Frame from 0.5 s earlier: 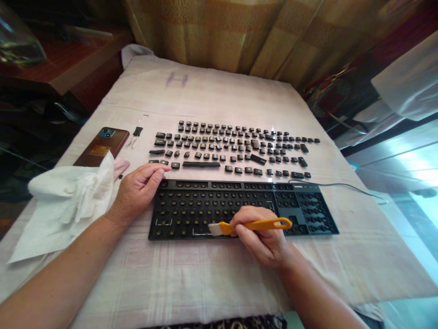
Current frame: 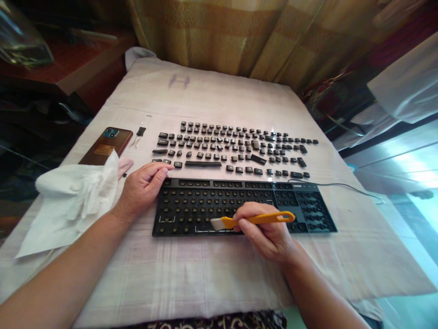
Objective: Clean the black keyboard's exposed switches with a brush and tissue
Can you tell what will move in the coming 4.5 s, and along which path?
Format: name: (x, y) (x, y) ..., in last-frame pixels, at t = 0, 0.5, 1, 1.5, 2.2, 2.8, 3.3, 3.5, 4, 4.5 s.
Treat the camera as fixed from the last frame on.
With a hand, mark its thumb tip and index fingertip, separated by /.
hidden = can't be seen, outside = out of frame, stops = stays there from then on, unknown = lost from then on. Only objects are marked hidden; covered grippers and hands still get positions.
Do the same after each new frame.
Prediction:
small yellow-handled brush: (253, 219) (255, 201) (244, 187) (239, 194) (238, 201) (235, 208) (241, 206) (249, 194) (235, 196) (240, 200)
right hand: (238, 219)/(234, 227) (242, 201)/(236, 204) (235, 184)/(232, 191) (228, 189)/(227, 197) (227, 197)/(228, 207) (222, 204)/(225, 215) (228, 203)/(229, 215) (235, 191)/(232, 199) (225, 190)/(221, 194) (229, 193)/(225, 202)

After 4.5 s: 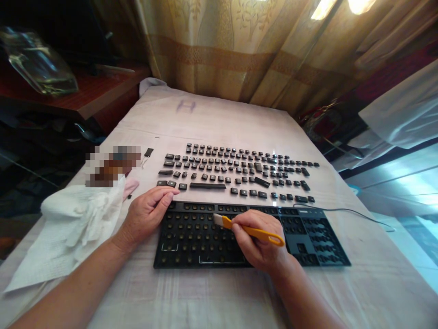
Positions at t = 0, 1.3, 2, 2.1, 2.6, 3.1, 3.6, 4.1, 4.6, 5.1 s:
small yellow-handled brush: (248, 230) (240, 243) (242, 244) (242, 248) (255, 246) (238, 244) (231, 243) (234, 226) (238, 223) (234, 226)
right hand: (236, 222)/(233, 231) (228, 235)/(228, 248) (230, 239)/(232, 252) (230, 242)/(233, 256) (234, 240)/(238, 253) (222, 244)/(230, 252) (216, 248)/(217, 251) (224, 219)/(223, 224) (229, 220)/(224, 219) (229, 223)/(223, 227)

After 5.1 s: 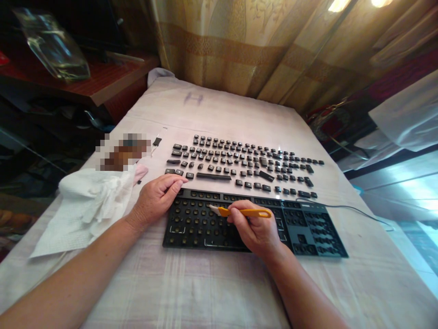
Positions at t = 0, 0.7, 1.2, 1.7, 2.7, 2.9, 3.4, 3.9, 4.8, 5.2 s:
small yellow-handled brush: (240, 212) (244, 219) (240, 232) (246, 220) (237, 222) (236, 221) (240, 216) (236, 225) (236, 244) (245, 243)
right hand: (234, 209)/(228, 213) (236, 214)/(232, 221) (231, 225)/(228, 238) (235, 216)/(229, 220) (229, 221)/(223, 224) (228, 218)/(223, 223) (231, 211)/(225, 212) (223, 218)/(224, 228) (215, 241)/(225, 247) (217, 249)/(229, 245)

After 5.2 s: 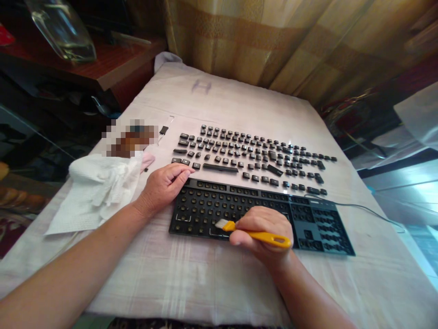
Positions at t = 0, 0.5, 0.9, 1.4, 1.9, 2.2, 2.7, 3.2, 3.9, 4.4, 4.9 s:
small yellow-handled brush: (253, 234) (237, 238) (248, 230) (253, 203) (239, 209) (232, 217) (241, 222) (241, 221) (235, 228) (238, 233) (250, 232)
left hand: (188, 172)/(193, 172) (188, 172)/(193, 172) (187, 172)/(193, 173) (187, 172)/(192, 175) (180, 166)/(185, 168) (181, 167)/(186, 168) (181, 168)/(187, 169) (182, 168)/(187, 169) stops
right hand: (224, 237)/(235, 235) (213, 248)/(223, 239) (231, 230)/(229, 228) (240, 198)/(235, 197) (230, 204)/(224, 207) (223, 212)/(217, 216) (228, 214)/(222, 220) (228, 213)/(225, 220) (222, 220)/(220, 228) (226, 226)/(224, 239) (234, 224)/(231, 236)

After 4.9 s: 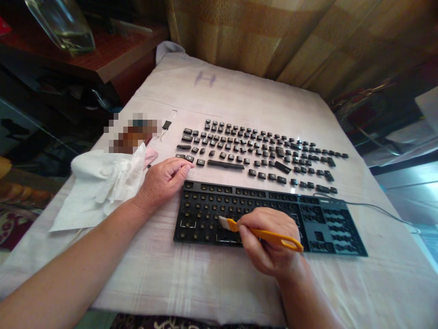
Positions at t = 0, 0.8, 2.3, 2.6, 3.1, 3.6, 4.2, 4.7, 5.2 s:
small yellow-handled brush: (259, 234) (258, 232) (232, 243) (246, 240) (220, 251) (235, 237) (258, 211) (239, 214) (244, 222)
right hand: (242, 224)/(239, 237) (244, 228)/(244, 242) (220, 242)/(216, 247) (230, 237)/(227, 246) (209, 254)/(204, 259) (222, 235)/(216, 241) (243, 206)/(236, 201) (231, 210)/(222, 207) (234, 215)/(228, 220)

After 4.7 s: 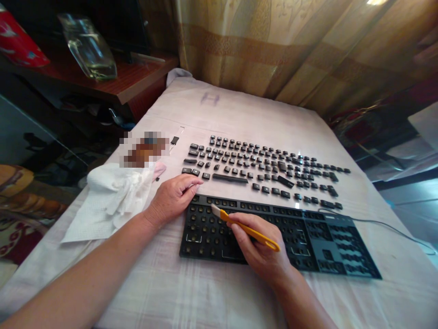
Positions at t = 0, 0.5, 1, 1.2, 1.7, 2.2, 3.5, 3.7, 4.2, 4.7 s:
small yellow-handled brush: (245, 228) (251, 237) (258, 239) (253, 244) (247, 254) (242, 260) (238, 237) (240, 241) (239, 249) (237, 258)
right hand: (237, 224)/(229, 221) (240, 229)/(235, 235) (246, 231)/(240, 238) (239, 234)/(236, 244) (232, 247)/(231, 260) (226, 253)/(225, 264) (227, 230)/(219, 232) (229, 233)/(223, 238) (224, 241)/(222, 249) (224, 249)/(222, 262)

